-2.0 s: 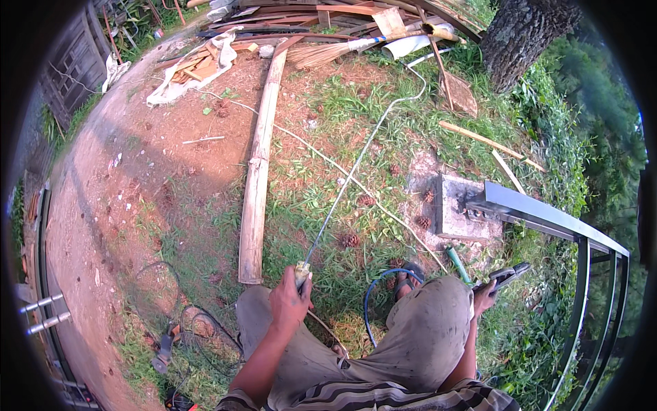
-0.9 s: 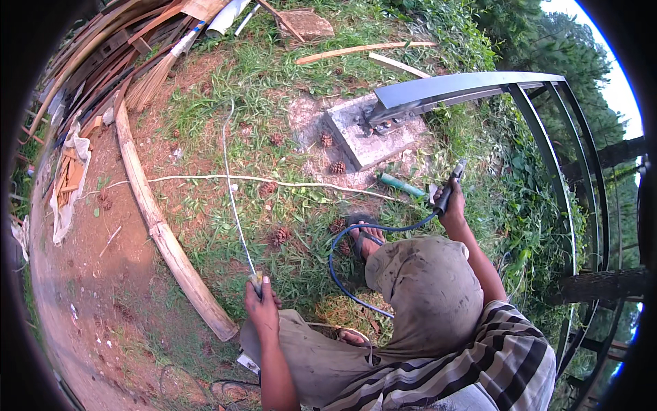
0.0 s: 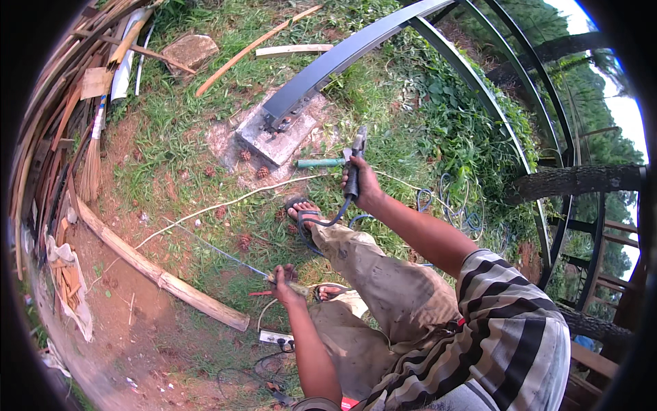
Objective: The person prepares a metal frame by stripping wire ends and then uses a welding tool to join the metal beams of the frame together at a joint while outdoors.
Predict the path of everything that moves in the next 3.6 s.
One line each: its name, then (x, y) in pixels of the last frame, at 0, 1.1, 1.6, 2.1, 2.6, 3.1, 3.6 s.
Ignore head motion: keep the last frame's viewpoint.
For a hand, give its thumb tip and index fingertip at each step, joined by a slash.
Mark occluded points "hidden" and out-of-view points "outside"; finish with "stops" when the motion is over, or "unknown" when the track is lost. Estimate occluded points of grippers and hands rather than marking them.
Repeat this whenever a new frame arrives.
long metal rod with yellow handle: (244, 265) (584, 248) (582, 276) (577, 306) (594, 277) (592, 234) (589, 217)
blue welding cable with black electrode holder: (354, 173) (543, 279) (562, 297) (555, 322) (580, 285) (583, 252) (586, 241)
left hand: (277, 269)/(277, 267) (569, 285)/(567, 279) (575, 294)/(574, 290) (567, 316)/(566, 314) (586, 289)/(587, 286) (590, 241)/(588, 241) (585, 224)/(584, 224)
right hand: (352, 159)/(349, 165) (549, 274)/(544, 272) (553, 292)/(551, 290) (548, 322)/(548, 320) (573, 283)/(573, 280) (584, 257)/(581, 254) (594, 244)/(593, 242)

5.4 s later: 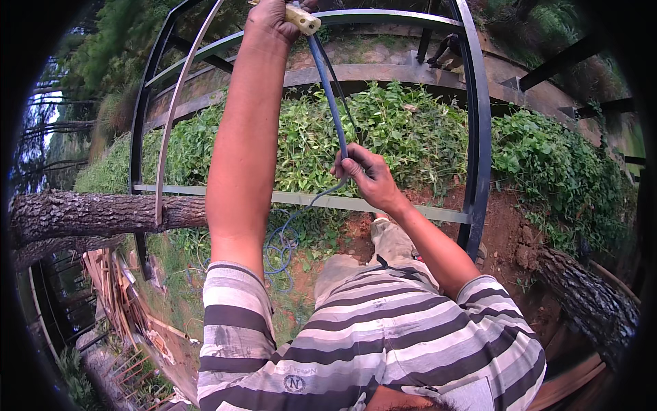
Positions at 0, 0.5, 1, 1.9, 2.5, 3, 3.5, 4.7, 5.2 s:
long metal rod with yellow handle: (298, 17) (261, 55) (194, 227) (267, 255) (304, 251) (314, 238) (324, 235) (333, 235) (335, 239)
blue welding cable with black electrode holder: (339, 134) (354, 101) (367, 77) (430, 173) (417, 163) (416, 168) (413, 164) (418, 162) (421, 162)
left hand: outside (265, 39)/(281, 39) (229, 243)/(226, 243) (294, 295)/(289, 295) (320, 297)/(316, 298) (324, 280)/(321, 280) (332, 275)/(328, 273) (345, 266)/(342, 267) (349, 271)/(344, 271)

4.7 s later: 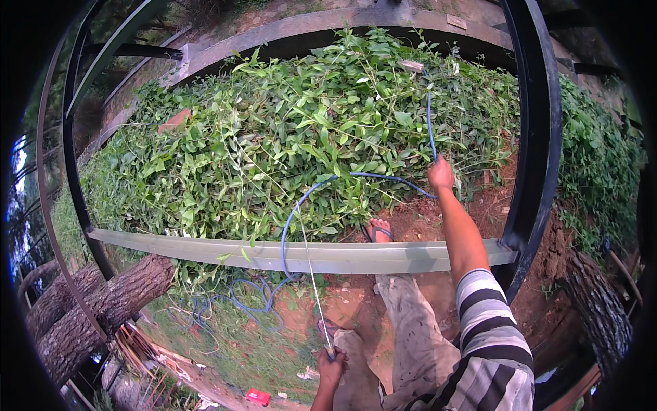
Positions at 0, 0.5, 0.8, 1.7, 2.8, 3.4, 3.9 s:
long metal rod with yellow handle: (318, 303) (321, 300) (329, 301) (334, 300) (343, 283) (330, 299) (319, 277)
blue welding cable with black electrode holder: (435, 159) (440, 157) (443, 155) (447, 154) (447, 159) (444, 161) (423, 171)
left hand: (344, 352)/(338, 352) (349, 350)/(343, 350) (351, 345)/(343, 348) (341, 344)/(358, 346) (340, 364)/(353, 391) (330, 357)/(346, 376) (321, 321)/(341, 333)
right hand: (436, 165)/(437, 160) (440, 163)/(442, 158) (441, 162)/(444, 156) (445, 158)/(447, 154) (443, 160)/(447, 156) (440, 164)/(446, 161) (410, 192)/(406, 171)

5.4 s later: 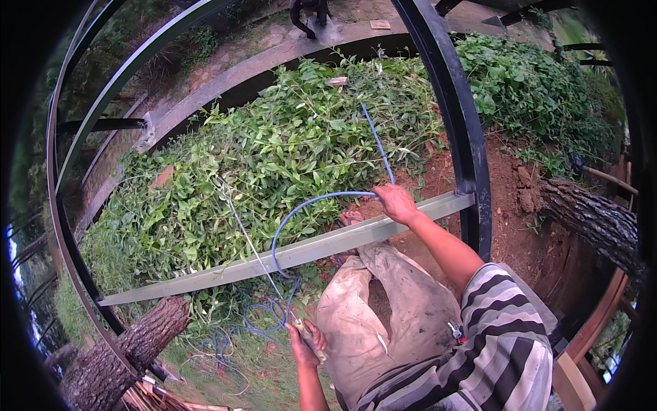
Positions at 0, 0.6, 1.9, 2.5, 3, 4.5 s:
long metal rod with yellow handle: (270, 277) (272, 341) (306, 235) (378, 89) (327, 17) outside
blue welding cable with black electrode holder: (370, 194) (352, 210) (433, 187) (444, 137) (402, 56) (350, 2)
left hand: (286, 325)/(312, 331) (312, 361)/(313, 363) (371, 267)/(365, 257) (423, 125)/(418, 132) (398, 50)/(387, 54) (351, 1)/(344, 1)
right hand: (383, 197)/(379, 193) (359, 214)/(363, 210) (434, 225)/(436, 220) (459, 187)/(462, 182) (470, 133)/(464, 133) (484, 95)/(471, 92)

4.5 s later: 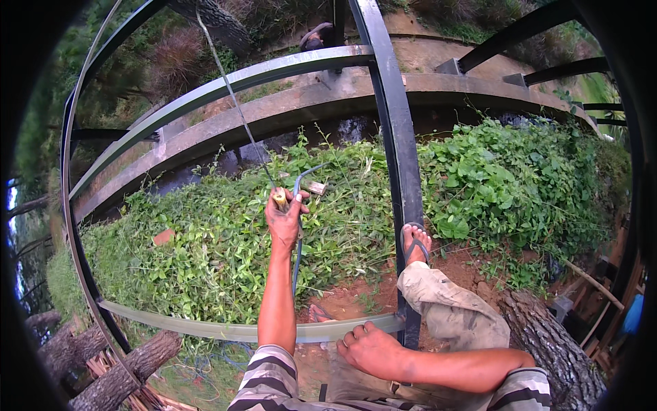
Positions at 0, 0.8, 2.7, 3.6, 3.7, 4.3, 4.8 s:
long metal rod with yellow handle: (257, 149) hidden hidden (227, 404) (246, 383) (282, 334) (271, 368)
blue welding cable with black electrode holder: (298, 200) (228, 371) hidden outside (281, 397) (304, 346) (306, 366)
left hand: (299, 198)/(292, 199) outside outside outside outside (310, 360)/(308, 356) (308, 397)/(301, 395)
right hand: (354, 353)/(351, 342) (286, 223)/(282, 227) unknown

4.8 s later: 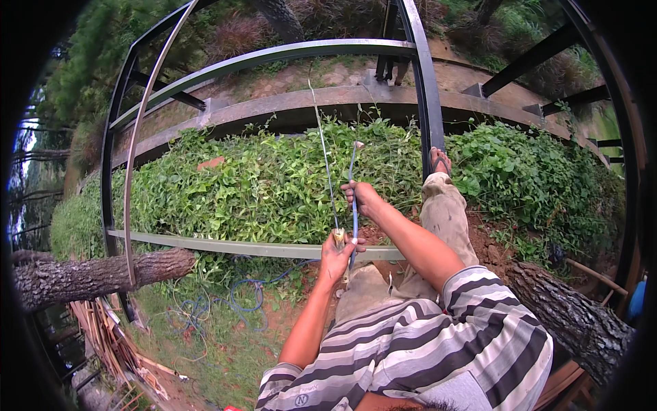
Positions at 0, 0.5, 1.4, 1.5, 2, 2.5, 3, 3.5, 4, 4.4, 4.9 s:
long metal rod with yellow handle: (332, 193) (228, 206) (313, 146) (324, 149) (315, 150) (316, 149) (316, 136) (319, 138) (318, 139) (321, 143) (321, 146)
blue welding cable with black electrode holder: (355, 216) (274, 162) (355, 186) (359, 184) (346, 169) (348, 165) (346, 156) (351, 162) (350, 164) stops
left hand: (355, 240)/(348, 240) (272, 221)/(272, 223) (353, 203)/(344, 201) (356, 197)/(348, 195) (345, 179)/(339, 179) (347, 178)/(340, 178) (344, 161)/(339, 161) (350, 170)/(343, 169) stops

